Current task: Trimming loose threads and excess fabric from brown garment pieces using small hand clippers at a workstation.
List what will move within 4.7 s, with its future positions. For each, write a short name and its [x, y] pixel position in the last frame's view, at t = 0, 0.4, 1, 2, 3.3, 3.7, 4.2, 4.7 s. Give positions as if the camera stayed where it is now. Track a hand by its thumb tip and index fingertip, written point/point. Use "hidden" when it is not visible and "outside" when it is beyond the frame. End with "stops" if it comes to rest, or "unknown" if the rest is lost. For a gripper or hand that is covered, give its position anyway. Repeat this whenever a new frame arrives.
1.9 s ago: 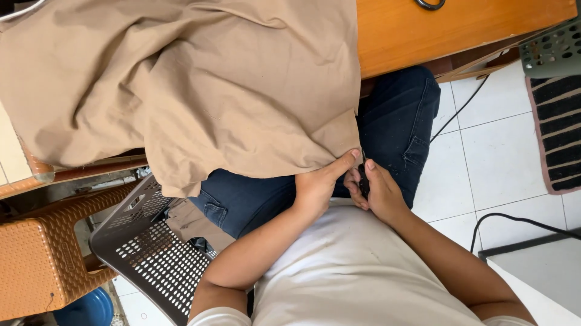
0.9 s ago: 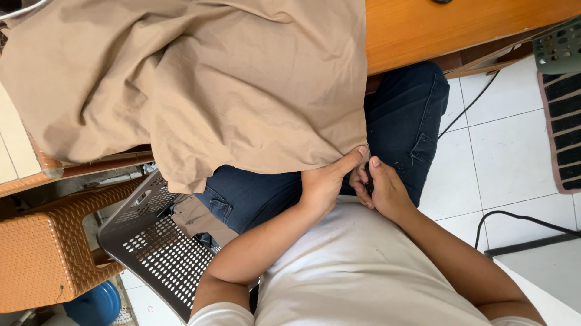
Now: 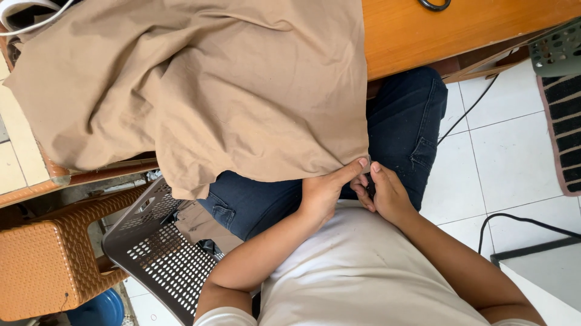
left hand: [371, 166]/[360, 151] [374, 166]/[369, 164] [359, 153]/[342, 137] [369, 158]/[365, 164] [369, 157]/[364, 161] [369, 157]/[366, 160] [366, 155]/[365, 164] [369, 154]/[366, 165]

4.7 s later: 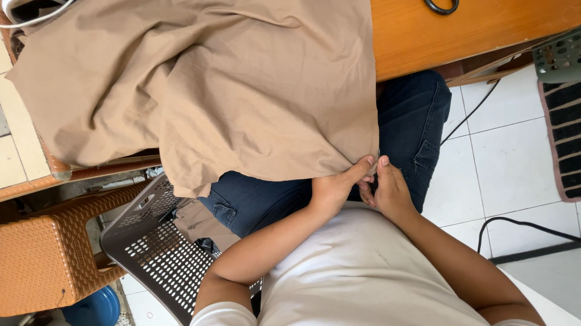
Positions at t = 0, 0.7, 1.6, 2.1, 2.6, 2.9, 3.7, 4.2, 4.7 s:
left hand: [375, 155]/[372, 167] [376, 157]/[373, 166] [376, 158]/[371, 164] [376, 158]/[370, 164] [378, 158]/[373, 163] [375, 160]/[369, 167] [381, 162]/[374, 174] [381, 166]/[375, 179] [381, 166]/[375, 179]
right hand: [386, 159]/[367, 184] [386, 157]/[367, 184] [386, 155]/[367, 185] [386, 155]/[365, 185] [387, 154]/[366, 183] [387, 153]/[365, 183] [387, 156]/[363, 176] [387, 150]/[362, 174] [387, 151]/[360, 173]

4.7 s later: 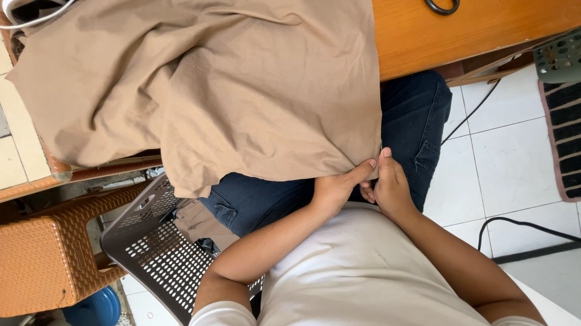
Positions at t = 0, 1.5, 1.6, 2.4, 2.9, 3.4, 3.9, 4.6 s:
small black thread clippers: [375, 181] [377, 180] [377, 180] [380, 172] [379, 172] [380, 172] [377, 179] [401, 149]
left hand: [382, 167]/[376, 180] [376, 165]/[372, 178] [378, 165]/[374, 179] [376, 166]/[372, 178] [375, 164]/[371, 176] [373, 163]/[369, 174] [380, 168]/[376, 179] [385, 204]/[382, 199]
right hand: [387, 152]/[360, 173] [386, 151]/[364, 173] [386, 152]/[363, 173] [388, 150]/[365, 168] [385, 150]/[363, 163] [386, 150]/[364, 166] [387, 150]/[362, 168] [373, 149]/[392, 156]

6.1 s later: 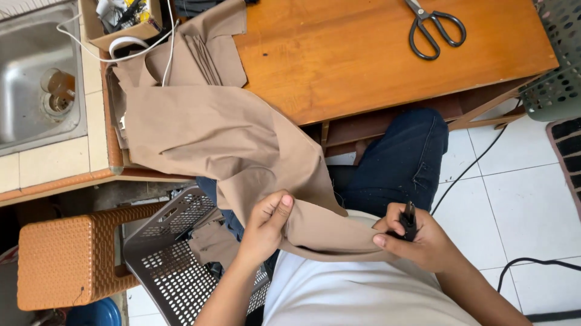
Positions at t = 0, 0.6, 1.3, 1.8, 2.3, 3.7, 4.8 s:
large brown garment: [250, 156] [250, 171] [251, 171] [247, 169] [250, 169] stops
small black thread clippers: [409, 221] [411, 234] [398, 240] [353, 238] [349, 240] [356, 239] [353, 235]
left hand: [289, 196]/[281, 218] [325, 225]/[332, 219] [354, 245]/[324, 235] [348, 248]/[321, 236] [351, 249]/[325, 242] [350, 247]/[324, 237] [343, 240]/[322, 237]
right hand: [377, 236]/[403, 234] [375, 244]/[402, 247] [393, 256]/[385, 249] [359, 228]/[355, 241] [354, 226]/[360, 243] [366, 222]/[372, 247] [361, 219]/[370, 248]

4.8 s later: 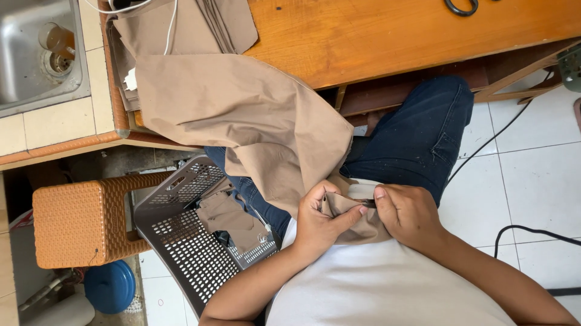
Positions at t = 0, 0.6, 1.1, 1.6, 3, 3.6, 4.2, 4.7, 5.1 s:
small black thread clippers: [370, 203] [369, 202] [369, 202] [409, 190] [431, 197] [404, 199] [374, 197] stops
left hand: [359, 208]/[338, 204] [361, 208]/[339, 204] [363, 209]/[340, 203] [362, 201]/[348, 192] [350, 197]/[320, 201] [362, 203]/[328, 212] [362, 204]/[335, 214] [365, 207]/[336, 218] [367, 204]/[337, 216]
right hand: [382, 186]/[388, 216] [379, 186]/[387, 217] [381, 184]/[391, 216] [374, 200]/[398, 204] [399, 204]/[416, 209] [415, 199]/[401, 194] [384, 184]/[382, 198] [388, 183]/[387, 206] [388, 180]/[391, 211]

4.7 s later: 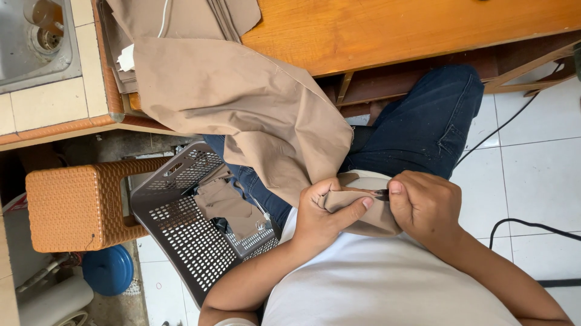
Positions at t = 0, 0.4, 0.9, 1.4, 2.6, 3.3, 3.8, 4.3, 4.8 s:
right hand: [399, 177]/[395, 201] [399, 175]/[400, 206] [397, 174]/[402, 207] [394, 176]/[400, 207] [393, 173]/[403, 208] [393, 169]/[402, 207] [395, 168]/[400, 206] [392, 168]/[400, 207] [390, 169]/[400, 206]

